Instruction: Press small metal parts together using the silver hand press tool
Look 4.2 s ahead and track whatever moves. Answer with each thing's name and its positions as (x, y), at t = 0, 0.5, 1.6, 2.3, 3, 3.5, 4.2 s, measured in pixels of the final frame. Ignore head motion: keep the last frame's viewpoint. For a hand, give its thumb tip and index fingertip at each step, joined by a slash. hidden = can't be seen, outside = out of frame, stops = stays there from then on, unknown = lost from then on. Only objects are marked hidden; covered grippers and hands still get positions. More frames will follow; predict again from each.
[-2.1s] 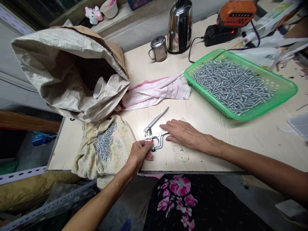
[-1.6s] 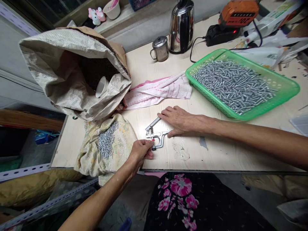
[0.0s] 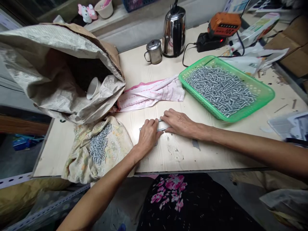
silver hand press tool: (159, 127) (146, 133) (147, 141) (149, 138) stops
left hand: (162, 132)/(159, 123) (127, 151)/(129, 149) (136, 150)/(139, 150) (144, 137)/(145, 140) (105, 136)/(107, 135) (110, 133)/(111, 133) (131, 144)/(132, 142)
right hand: (166, 131)/(164, 124) (146, 145)/(149, 147) (146, 141)/(143, 139) (165, 135)/(166, 137) (169, 137)/(166, 140) (163, 141)/(160, 135) (163, 138)/(162, 136)

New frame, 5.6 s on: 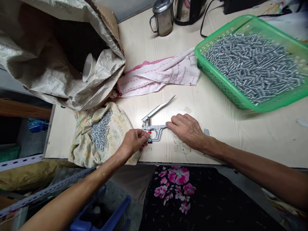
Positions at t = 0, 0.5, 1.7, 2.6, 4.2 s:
silver hand press tool: (156, 127) (156, 128) (156, 129) (162, 125) (149, 136)
left hand: (150, 136)/(149, 139) (151, 137)/(149, 141) (156, 132)/(153, 128) (166, 127)/(164, 116) (110, 114)/(111, 114)
right hand: (173, 125)/(171, 128) (173, 125)/(172, 129) (167, 128)/(167, 119) (173, 128)/(170, 117) (185, 123)/(177, 112)

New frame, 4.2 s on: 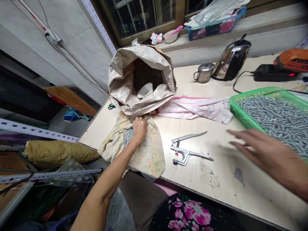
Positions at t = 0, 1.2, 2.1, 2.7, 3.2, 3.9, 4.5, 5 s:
silver hand press tool: (184, 151) (184, 151) (184, 150) (187, 150) (187, 149) (188, 150) (189, 149) (194, 149)
small metal pin: hidden (148, 148) (172, 153) (179, 157) (179, 157) (179, 158) (179, 159) hidden
left hand: (147, 123)/(146, 124) (151, 152)/(148, 150) (175, 154)/(171, 155) (182, 156)/(174, 160) (184, 158)/(176, 160) (184, 160)/(176, 161) (181, 159)/(176, 162) (194, 157)/(197, 140)
right hand: (224, 149)/(215, 138) (148, 147)/(149, 149) (193, 155)/(193, 154) (197, 152)/(195, 156) (197, 153)/(194, 156) (191, 159)/(190, 151) (198, 157)/(196, 140) (199, 157)/(197, 143)

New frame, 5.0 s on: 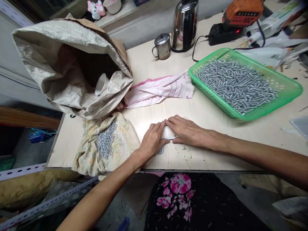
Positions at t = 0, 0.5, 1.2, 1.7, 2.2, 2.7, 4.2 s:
silver hand press tool: (163, 135) (163, 132) (155, 137) (155, 137) (156, 137) stops
left hand: (167, 140)/(166, 124) (166, 135)/(166, 134) (146, 144)/(144, 144) (146, 144)/(146, 143) (194, 114)/(204, 98) (106, 135)/(109, 136) (154, 146)/(151, 150)
right hand: (171, 139)/(168, 127) (171, 130)/(174, 132) (168, 135)/(162, 135) (169, 134)/(164, 136) (167, 131)/(165, 133) (171, 134)/(165, 135) (170, 133)/(169, 138)

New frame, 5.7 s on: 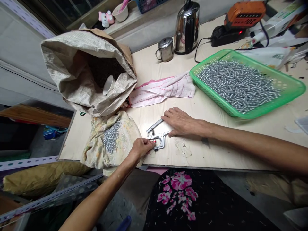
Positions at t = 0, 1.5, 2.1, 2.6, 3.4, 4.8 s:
small metal pin: hidden hidden hidden hidden (142, 140) (152, 143)
left hand: (157, 143)/(152, 150) (167, 159)/(165, 145) (161, 159)/(160, 148) (117, 137)/(118, 138) (138, 142)/(141, 143) (155, 142)/(151, 145)
right hand: (169, 135)/(166, 122) (156, 136)/(156, 136) (140, 139)/(138, 141) unknown

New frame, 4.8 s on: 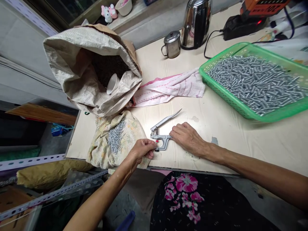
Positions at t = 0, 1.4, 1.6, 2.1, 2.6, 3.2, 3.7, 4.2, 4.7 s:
left hand: (160, 144)/(156, 147) (151, 146)/(152, 146) (151, 149)/(154, 145) (161, 157)/(166, 155) (162, 161)/(166, 159) (155, 146)/(153, 148) (155, 147)/(152, 148) (160, 148)/(156, 151) (160, 149)/(155, 151)
right hand: (174, 133)/(174, 139) (169, 140)/(171, 138) (169, 141)/(170, 138) (174, 120)/(171, 121) (166, 121)/(168, 122) (175, 137)/(174, 143) (174, 137)/(173, 143) (174, 138)/(173, 143) (175, 144)/(165, 123)

